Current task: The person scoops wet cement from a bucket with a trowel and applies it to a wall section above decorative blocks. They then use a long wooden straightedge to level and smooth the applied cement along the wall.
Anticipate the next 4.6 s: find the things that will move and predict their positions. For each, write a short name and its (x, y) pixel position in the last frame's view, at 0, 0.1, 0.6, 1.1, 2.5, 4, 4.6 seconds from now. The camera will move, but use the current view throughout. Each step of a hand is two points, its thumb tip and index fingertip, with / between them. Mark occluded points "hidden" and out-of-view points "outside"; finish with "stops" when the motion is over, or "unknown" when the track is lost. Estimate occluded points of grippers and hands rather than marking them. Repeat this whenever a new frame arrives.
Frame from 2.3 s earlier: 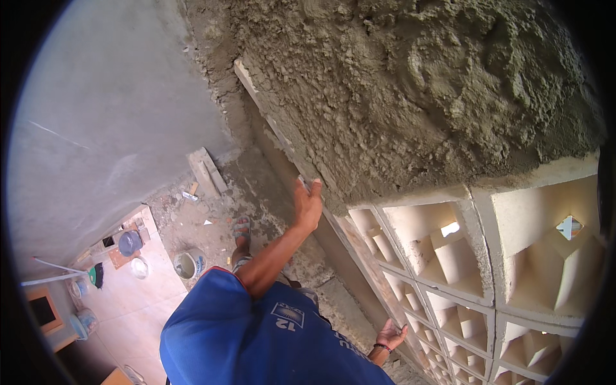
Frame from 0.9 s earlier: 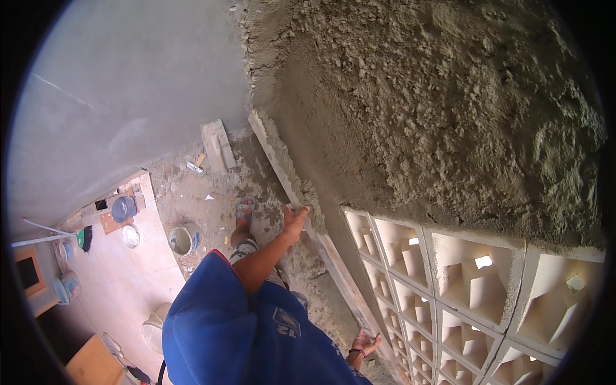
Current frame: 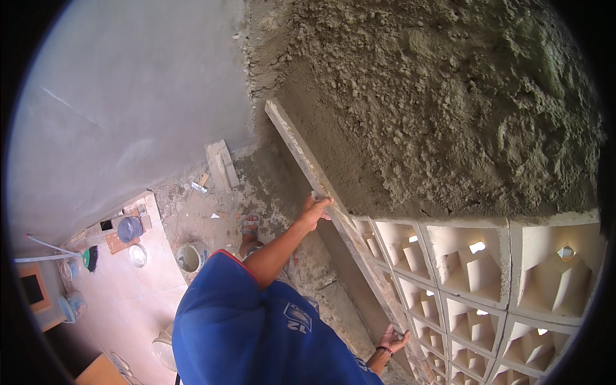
long wooden straightedge: (350, 237) (353, 234) (357, 231) (365, 232) (390, 249) (331, 265) (326, 258)
left hand: (332, 199)/(312, 195) (334, 194)/(314, 189) (328, 173)/(320, 180) (339, 168)/(320, 173) (364, 167)/(344, 167) (312, 220)/(293, 217) (311, 216)/(294, 215)
right hand: (410, 332)/(408, 329) (413, 331)/(410, 327) (409, 324)/(406, 320) (419, 333)/(416, 327) (435, 354)/(432, 346) (391, 347)/(389, 340) (386, 339)/(385, 333)

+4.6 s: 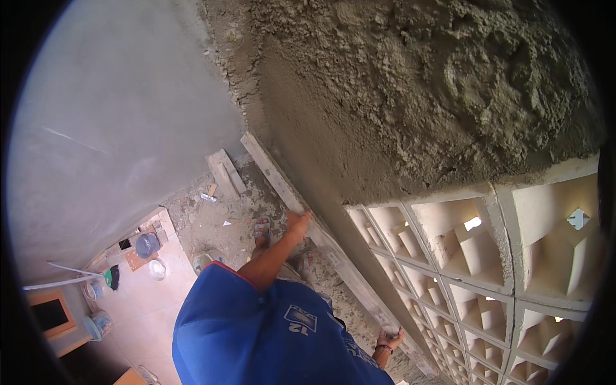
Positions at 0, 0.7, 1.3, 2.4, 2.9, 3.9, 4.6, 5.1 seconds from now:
long wooden straightedge: (333, 251) (376, 220) (377, 219) (397, 226) (410, 227) (382, 255) (335, 265) (333, 256)
left hand: (312, 210)/(297, 211) (338, 159)/(335, 157) (333, 152)/(330, 152) (348, 135)/(327, 134) (367, 133)/(349, 131) (360, 213)/(352, 198) (307, 226)/(298, 222) (312, 213)/(295, 215)
right hand: (403, 330)/(402, 324) (444, 336)/(441, 328) (447, 336)/(442, 329) (456, 347)/(452, 340) (465, 356)/(461, 348) (446, 363)/(446, 356) (409, 342)/(408, 337) (403, 322)/(399, 319)

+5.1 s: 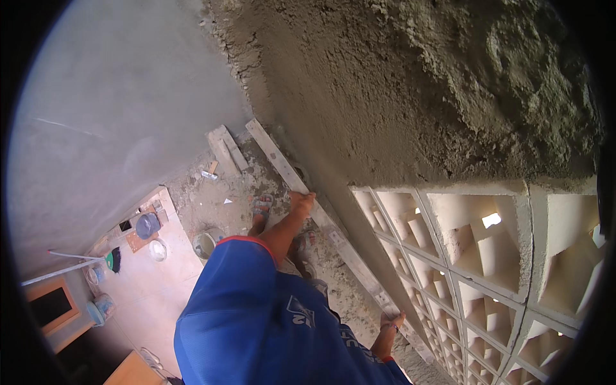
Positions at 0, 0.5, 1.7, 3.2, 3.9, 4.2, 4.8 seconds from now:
long wooden straightedge: (336, 239) (340, 238) (430, 208) (453, 205) (491, 229) (500, 240) (533, 242)
left hand: (314, 194)/(297, 195) (312, 199)/(308, 195) (382, 102)/(376, 99) (380, 72)/(385, 86) (450, 81)/(442, 101) (500, 102)/(483, 120) (582, 139)/(562, 161)
right hand: (405, 309)/(400, 305) (413, 332)/(411, 327) (459, 342)/(470, 353) (475, 348)/(490, 356) (482, 364)/(495, 371) (484, 367)/(496, 375) (496, 383)/outside

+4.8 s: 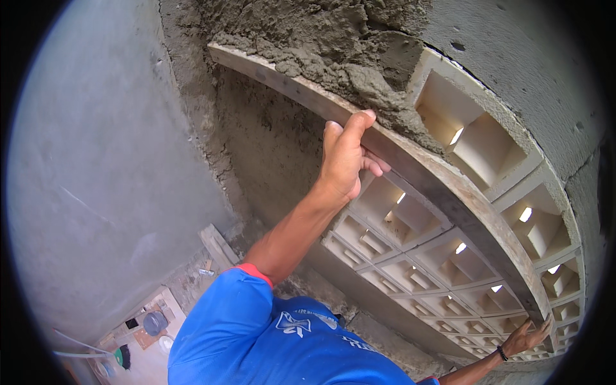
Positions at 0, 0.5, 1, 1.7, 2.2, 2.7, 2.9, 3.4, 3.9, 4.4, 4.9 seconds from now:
long wooden straightedge: (438, 188) (386, 235) (336, 279) (328, 287) (325, 276) (353, 236) (360, 237) (363, 222) (367, 213) (382, 186) (394, 185)
left hand: (367, 114)/(379, 130) (279, 162)/(301, 151) (278, 239)/(281, 231) (291, 255)/(285, 260) (285, 241)/(280, 243) (301, 200)/(294, 205) (304, 201)/(304, 203) (303, 178)/(303, 183) (303, 162)/(303, 171) (304, 121)/(306, 135) (305, 113)/(309, 130)
right hand: (535, 320)/(552, 315) (502, 333)/(521, 325) (434, 344)/(448, 330) (400, 344)/(405, 328) (419, 343)/(430, 325) (455, 319)/(473, 305) (461, 316)/(473, 301) (466, 316)/(481, 299) (472, 317)/(489, 299) (482, 314)/(502, 298) (496, 315)/(516, 298)

